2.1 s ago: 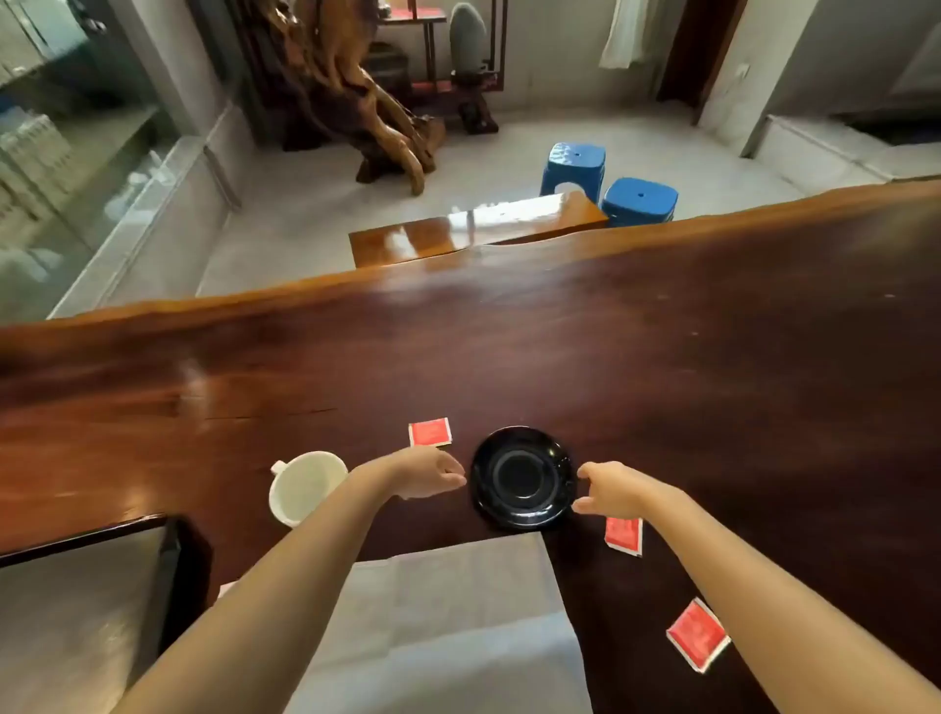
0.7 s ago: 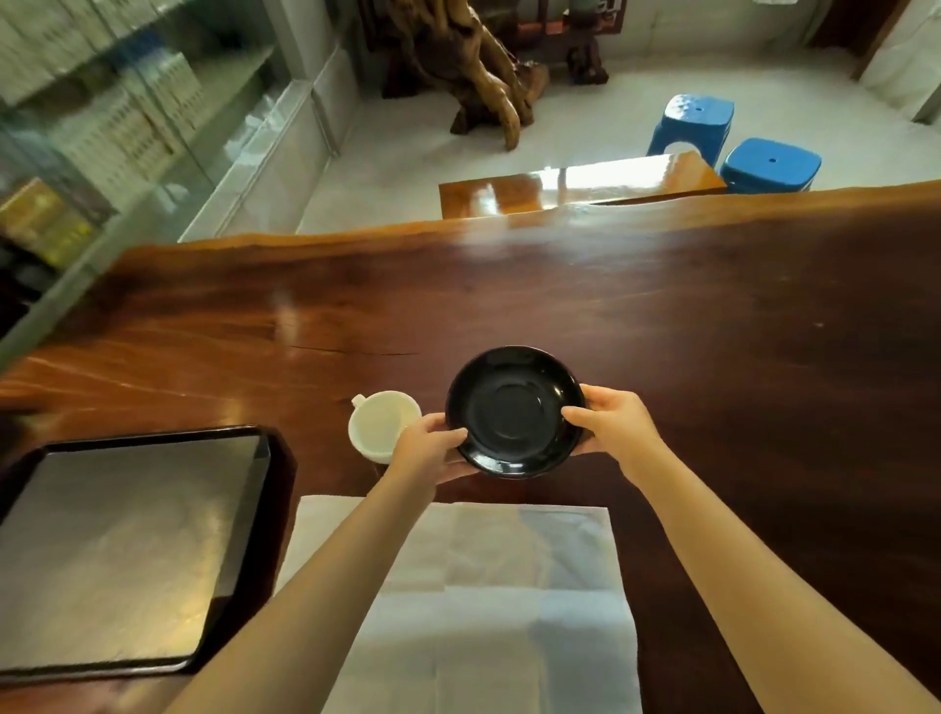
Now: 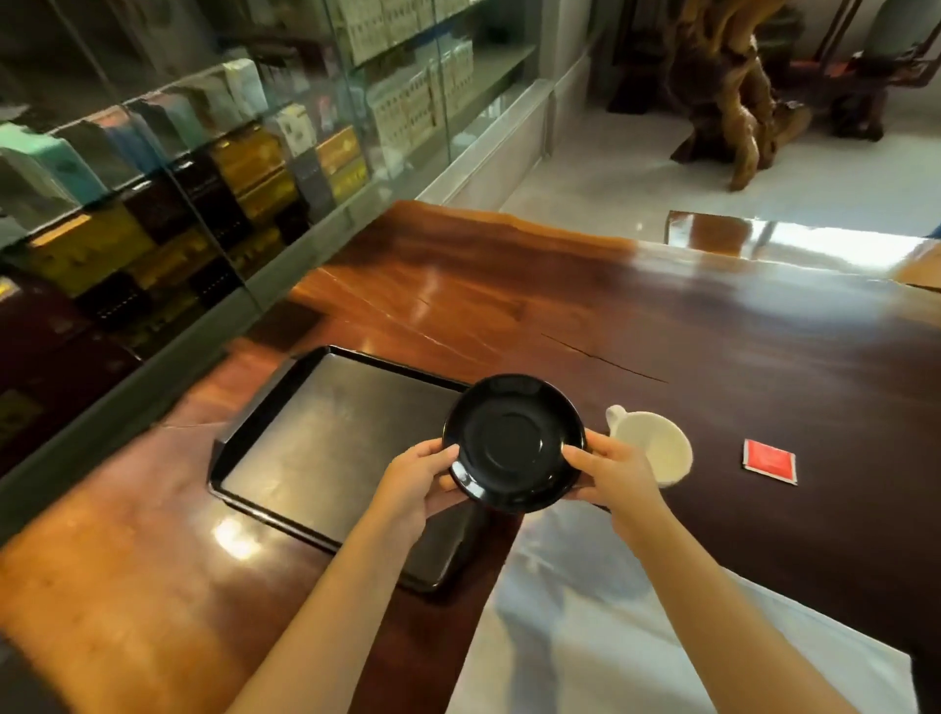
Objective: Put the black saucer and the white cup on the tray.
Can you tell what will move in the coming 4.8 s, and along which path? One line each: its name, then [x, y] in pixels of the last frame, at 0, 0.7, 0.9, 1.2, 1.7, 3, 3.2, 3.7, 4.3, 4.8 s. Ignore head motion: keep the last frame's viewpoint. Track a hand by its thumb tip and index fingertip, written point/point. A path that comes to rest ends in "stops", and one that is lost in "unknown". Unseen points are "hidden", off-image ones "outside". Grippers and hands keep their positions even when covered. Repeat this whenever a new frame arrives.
black saucer: [513, 443] [348, 398] [349, 403] [348, 402] [352, 409] stops
white cup: [651, 448] [651, 448] [651, 448] [651, 448] [651, 448] [600, 430] [541, 412] [378, 381] [356, 388] [355, 389]
left hand: [457, 453]/[466, 448] [310, 408]/[311, 402] [310, 412]/[315, 403] [302, 404]/[291, 393] [479, 439]/[491, 431] [555, 411]/[544, 386] [493, 391]/[498, 385] [334, 372]/[339, 360] [307, 378]/[314, 369] [296, 388]/[301, 372]
right hand: [562, 455]/[556, 438] [385, 398]/[374, 398] [383, 401]/[371, 396] [383, 394]/[381, 393] [502, 463]/[506, 442] [591, 473]/[626, 417] [532, 456]/[560, 399] [367, 413]/[392, 359] [334, 415]/[360, 364] [342, 415]/[370, 371]

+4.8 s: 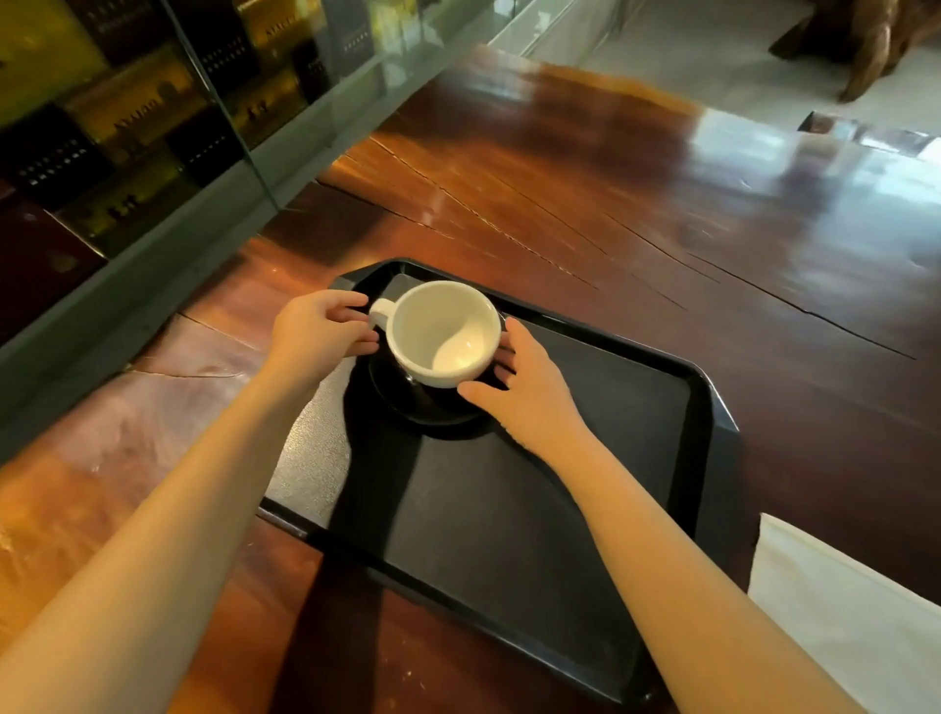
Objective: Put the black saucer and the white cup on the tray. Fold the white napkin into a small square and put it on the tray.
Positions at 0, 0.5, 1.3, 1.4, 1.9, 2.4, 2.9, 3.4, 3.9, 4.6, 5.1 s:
white cup: [443, 333] [430, 317] stops
white cloth napkin: [853, 611] [853, 611] [853, 611] [853, 611] outside outside outside outside outside outside outside
left hand: [361, 328]/[365, 302] [810, 544]/[868, 538] outside outside [884, 618]/[848, 537] outside outside outside outside outside outside
right hand: [451, 386]/[487, 310] [888, 586]/[879, 546] outside outside outside outside outside outside outside outside outside

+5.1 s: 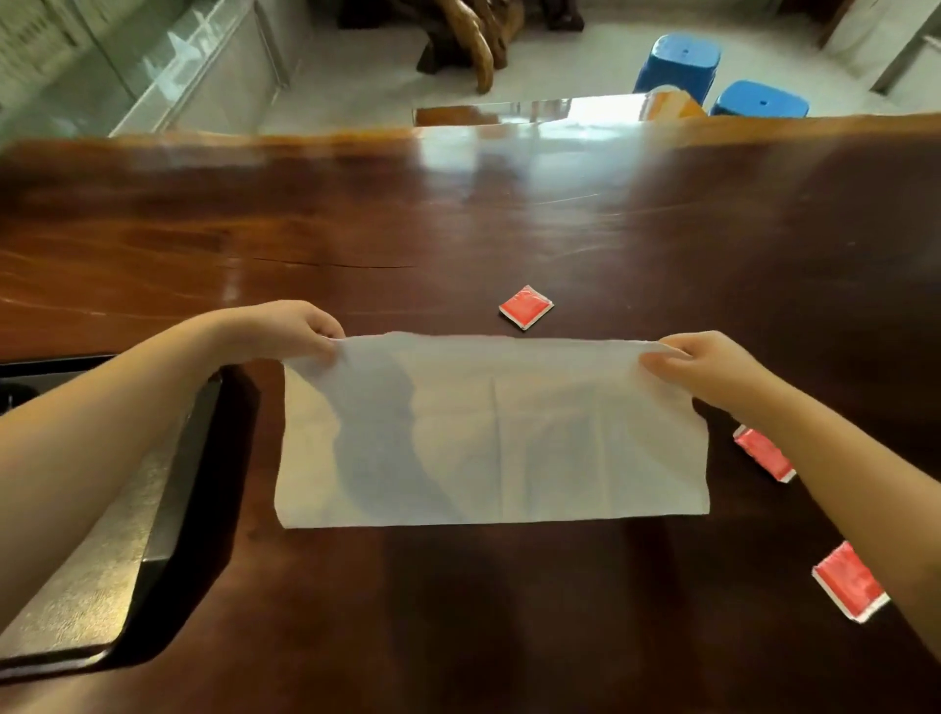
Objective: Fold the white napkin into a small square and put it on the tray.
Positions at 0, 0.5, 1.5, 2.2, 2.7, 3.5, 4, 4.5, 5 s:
white cloth napkin: [496, 430] [495, 426] [490, 422] [491, 424] [492, 441] [507, 460] [498, 427] stops
left hand: [345, 352]/[346, 367] [322, 341]/[317, 329] [391, 377]/[368, 341] [400, 453]/[374, 404] [330, 512]/[341, 474] [301, 483]/[305, 492] [329, 387]/[329, 407] [400, 400]/[402, 363] [405, 415]/[376, 373]
right hand: [643, 355]/[647, 381] [643, 338]/[658, 326] [590, 364]/[601, 327] [539, 442]/[551, 390] [632, 514]/[639, 421] [711, 443]/[700, 429] [674, 378]/[674, 401] [509, 386]/[503, 356] [555, 411]/[559, 370]

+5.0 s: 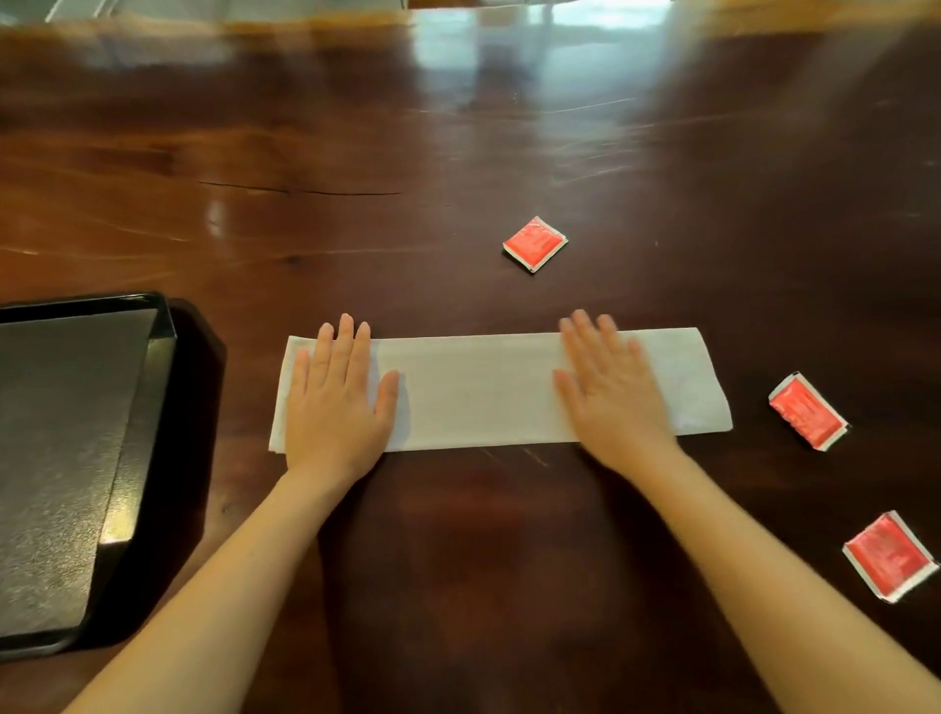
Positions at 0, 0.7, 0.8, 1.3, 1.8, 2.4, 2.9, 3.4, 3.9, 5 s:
white cloth napkin: [497, 389] [497, 389] [486, 392] [522, 417] hidden outside outside [429, 649] [420, 677] [433, 451]
left hand: [393, 373]/[359, 323] [412, 375]/[387, 325] [469, 431]/[456, 364] [528, 352]/[546, 232] unknown
right hand: [565, 370]/[571, 319] [676, 388]/[725, 375] [681, 398]/[733, 388] [714, 274]/[704, 273] unknown

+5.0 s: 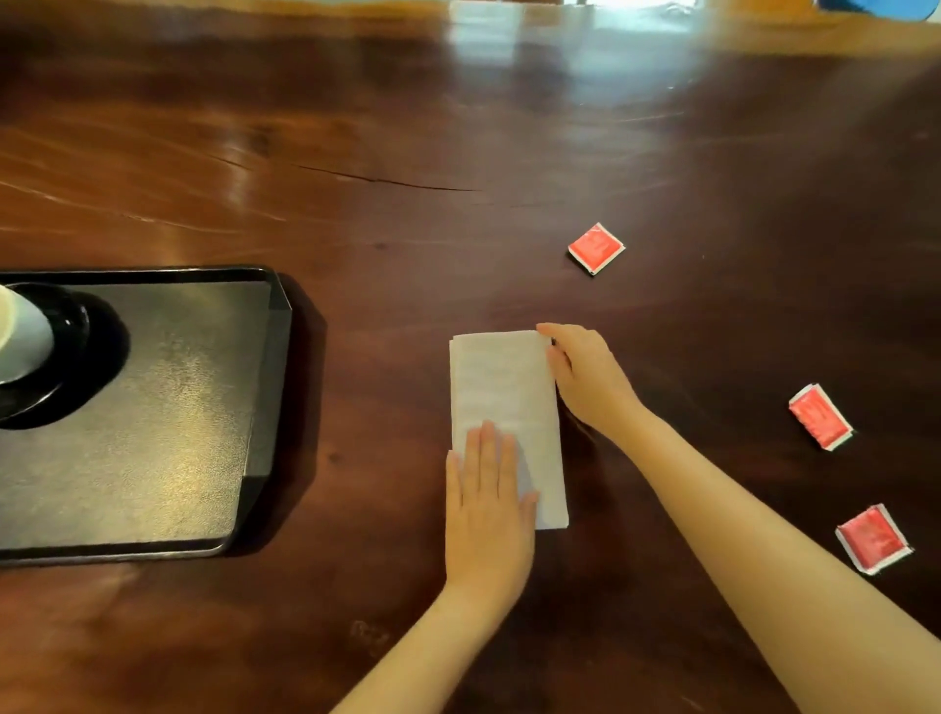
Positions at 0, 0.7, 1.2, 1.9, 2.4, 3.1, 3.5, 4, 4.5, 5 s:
white cloth napkin: [506, 424] [502, 440] [497, 447] [482, 456] [482, 456] [492, 453] [491, 436] [551, 338] [520, 493] [515, 501]
left hand: [528, 490]/[501, 438] [493, 506]/[480, 442] [437, 492]/[396, 461] [448, 491]/[400, 457] [475, 474]/[431, 431] [467, 485]/[422, 435] [496, 382]/[501, 337] [513, 343]/[515, 319] [472, 582]/[491, 569] [548, 484]/[559, 439]
right hand: [553, 339]/[542, 319] [554, 385]/[557, 356] [441, 473]/[424, 424] [515, 399]/[517, 347] [502, 429]/[498, 378] [538, 406]/[546, 395] [521, 385]/[522, 388] [603, 354]/[593, 346] [553, 598]/[545, 576] [550, 599]/[540, 586]

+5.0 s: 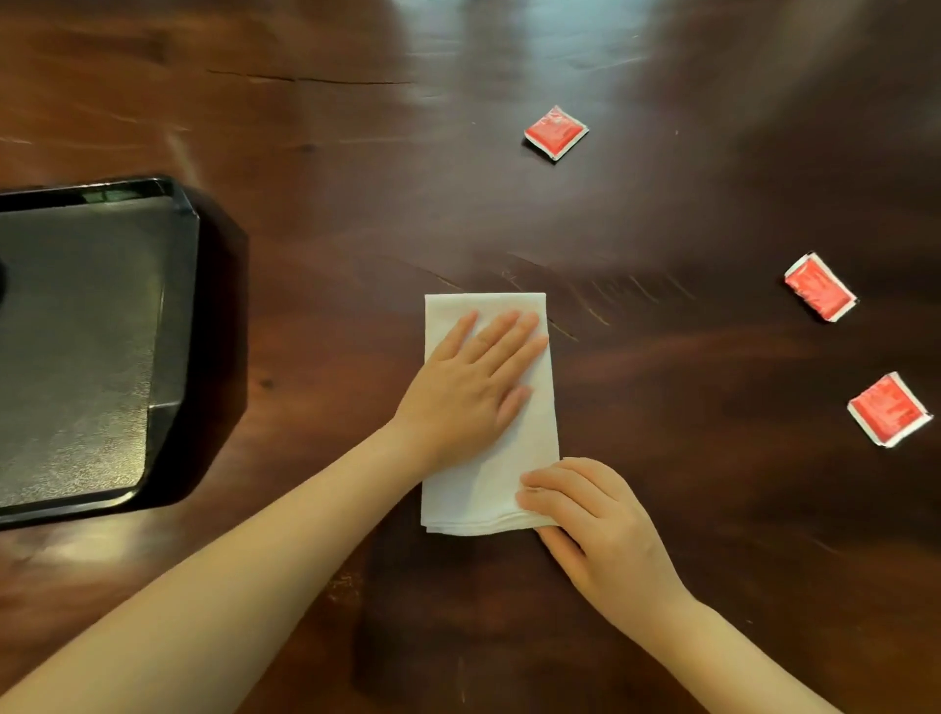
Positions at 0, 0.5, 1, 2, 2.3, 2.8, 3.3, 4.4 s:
white cloth napkin: [488, 412] [489, 392] [485, 374] [493, 376] [493, 380] stops
left hand: [523, 387]/[532, 340] [481, 406]/[517, 375] [460, 390]/[480, 380] [454, 314]/[440, 307] [460, 317]/[447, 322] [467, 327]/[465, 285] [472, 330]/[462, 289] [520, 363]/[513, 307]
right hand: [536, 511]/[523, 498] [546, 472]/[538, 447] [536, 377]/[531, 359] [545, 335]/[560, 317] [545, 336]/[552, 340] [521, 341]/[545, 298] [543, 348]/[542, 293] [518, 399]/[544, 339]

